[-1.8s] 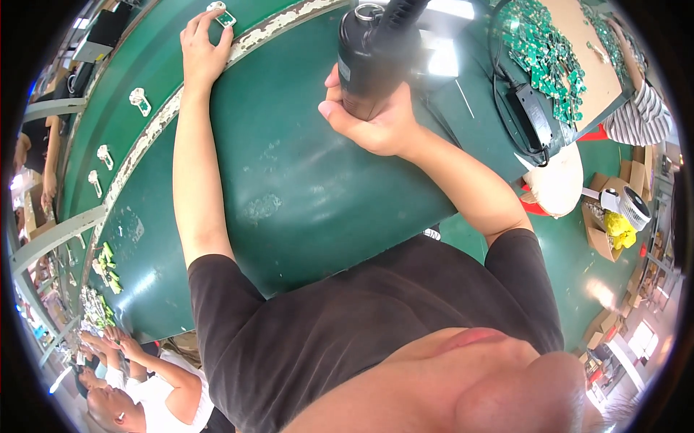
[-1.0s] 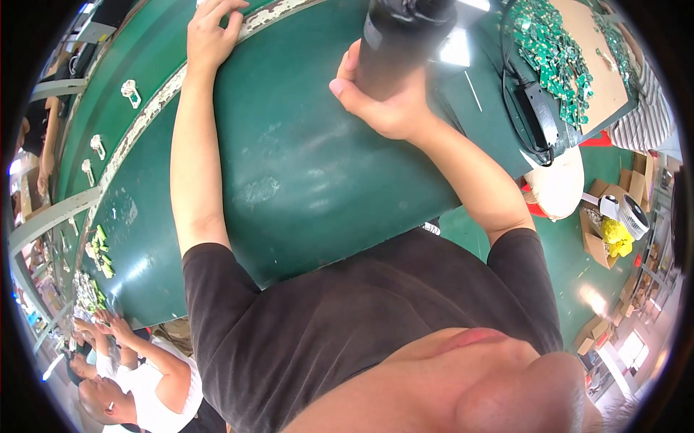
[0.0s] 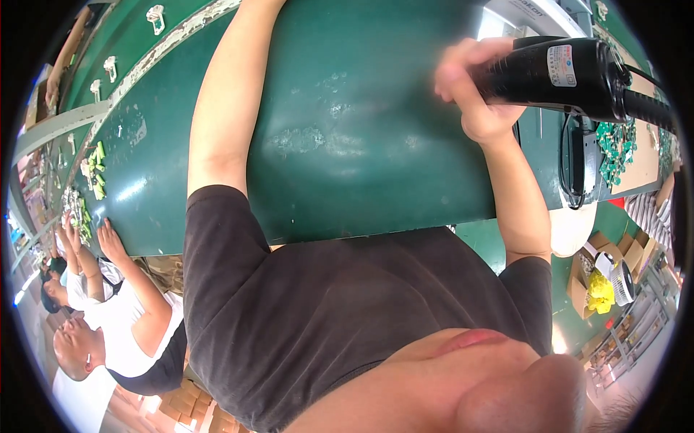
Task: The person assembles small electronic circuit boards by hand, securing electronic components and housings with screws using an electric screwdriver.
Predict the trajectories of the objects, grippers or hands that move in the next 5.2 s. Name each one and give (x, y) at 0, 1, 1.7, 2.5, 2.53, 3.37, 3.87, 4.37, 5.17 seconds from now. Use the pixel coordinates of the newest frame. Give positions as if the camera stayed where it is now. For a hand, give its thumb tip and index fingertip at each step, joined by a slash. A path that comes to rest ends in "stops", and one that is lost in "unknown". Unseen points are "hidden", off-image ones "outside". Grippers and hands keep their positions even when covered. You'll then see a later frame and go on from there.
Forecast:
black electric screwdriver: (542, 76) (516, 50) (517, 50) (519, 49) (528, 53) (529, 55) (623, 122) (586, 110) (519, 98)
white housing with circuit board: hidden hidden hidden hidden hidden hidden (420, 39) (435, 79) (430, 106)
left hand: outside outside outside outside outside outside (409, 54)/(408, 49) (412, 106)/(419, 82) (422, 125)/(430, 105)
right hand: (441, 68)/(469, 54) (423, 67)/(443, 49) (433, 68)/(448, 60) (433, 52)/(449, 40) (433, 48)/(450, 37) (437, 58)/(467, 28) (584, 73)/(610, 68) unknown

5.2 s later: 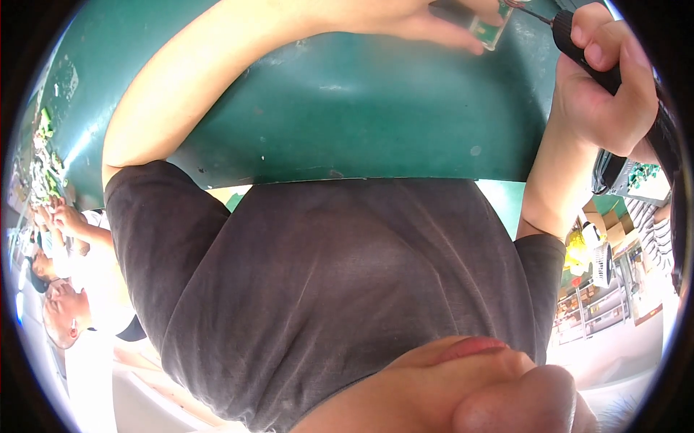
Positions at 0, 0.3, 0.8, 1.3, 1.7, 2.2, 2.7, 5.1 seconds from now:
white housing with circuit board: (493, 24) (495, 20) (502, 21) (516, 21) hidden hidden hidden hidden
left hand: (473, 45)/(493, 22) (465, 62)/(474, 30) (445, 37)/(460, 14) (464, 28)/(486, 3) unknown

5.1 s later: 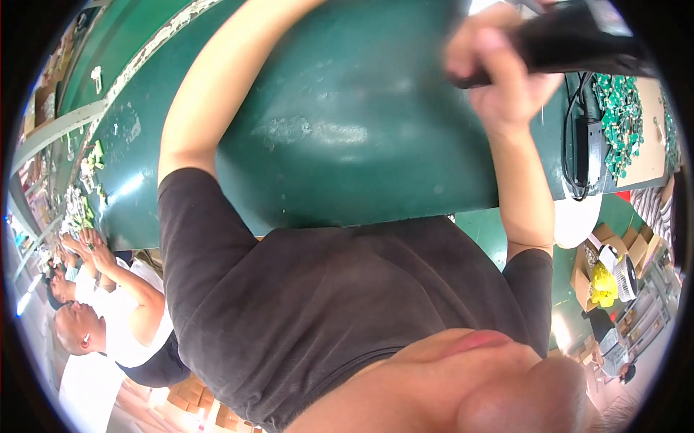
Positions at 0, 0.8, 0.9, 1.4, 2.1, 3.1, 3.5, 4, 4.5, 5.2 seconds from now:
black electric screwdriver: (548, 45) (555, 73) (529, 72) (478, 58) (514, 60) (519, 28) (469, 23) outside (415, 2) (431, 4)
white housing with circuit board: hidden (417, 78) (412, 77) (382, 76) (364, 80) hidden hidden outside stops
left hand: outside (412, 99)/(418, 78) (408, 98)/(411, 79) (394, 102)/(399, 84) (395, 98)/(396, 79) outside outside outside unknown
right hand: (488, 34)/outside (555, 54)/(547, 35) (526, 54)/(540, 5) (454, 37)/outside (473, 40)/(464, 28) (422, 40)/outside (414, 39)/(429, 19) (393, 38)/outside (391, 51)/(411, 1) (402, 53)/outside

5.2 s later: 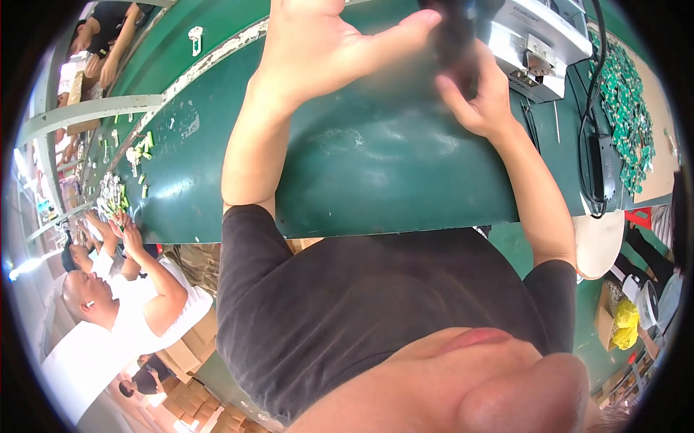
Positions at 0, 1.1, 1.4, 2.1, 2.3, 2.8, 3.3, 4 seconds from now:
black electric screwdriver: (455, 38) (479, 56) (504, 51) (605, 77) (621, 92) (559, 72) (512, 65) (487, 55)
white housing with circuit board: hidden hidden hidden hidden (434, 71) (445, 97) (444, 96) (439, 113)
left hand: (456, 13)/outside outside outside outside (430, 94)/(432, 73) (435, 122)/(441, 100) stops
right hand: (436, 78)/(456, 30) (442, 77)/(457, 33) (458, 66)/(472, 27) (561, 59)/(572, 46) (628, 76)/(612, 67) (559, 58)/(546, 59) (475, 50)/(501, 9) (443, 62)/(456, 50)

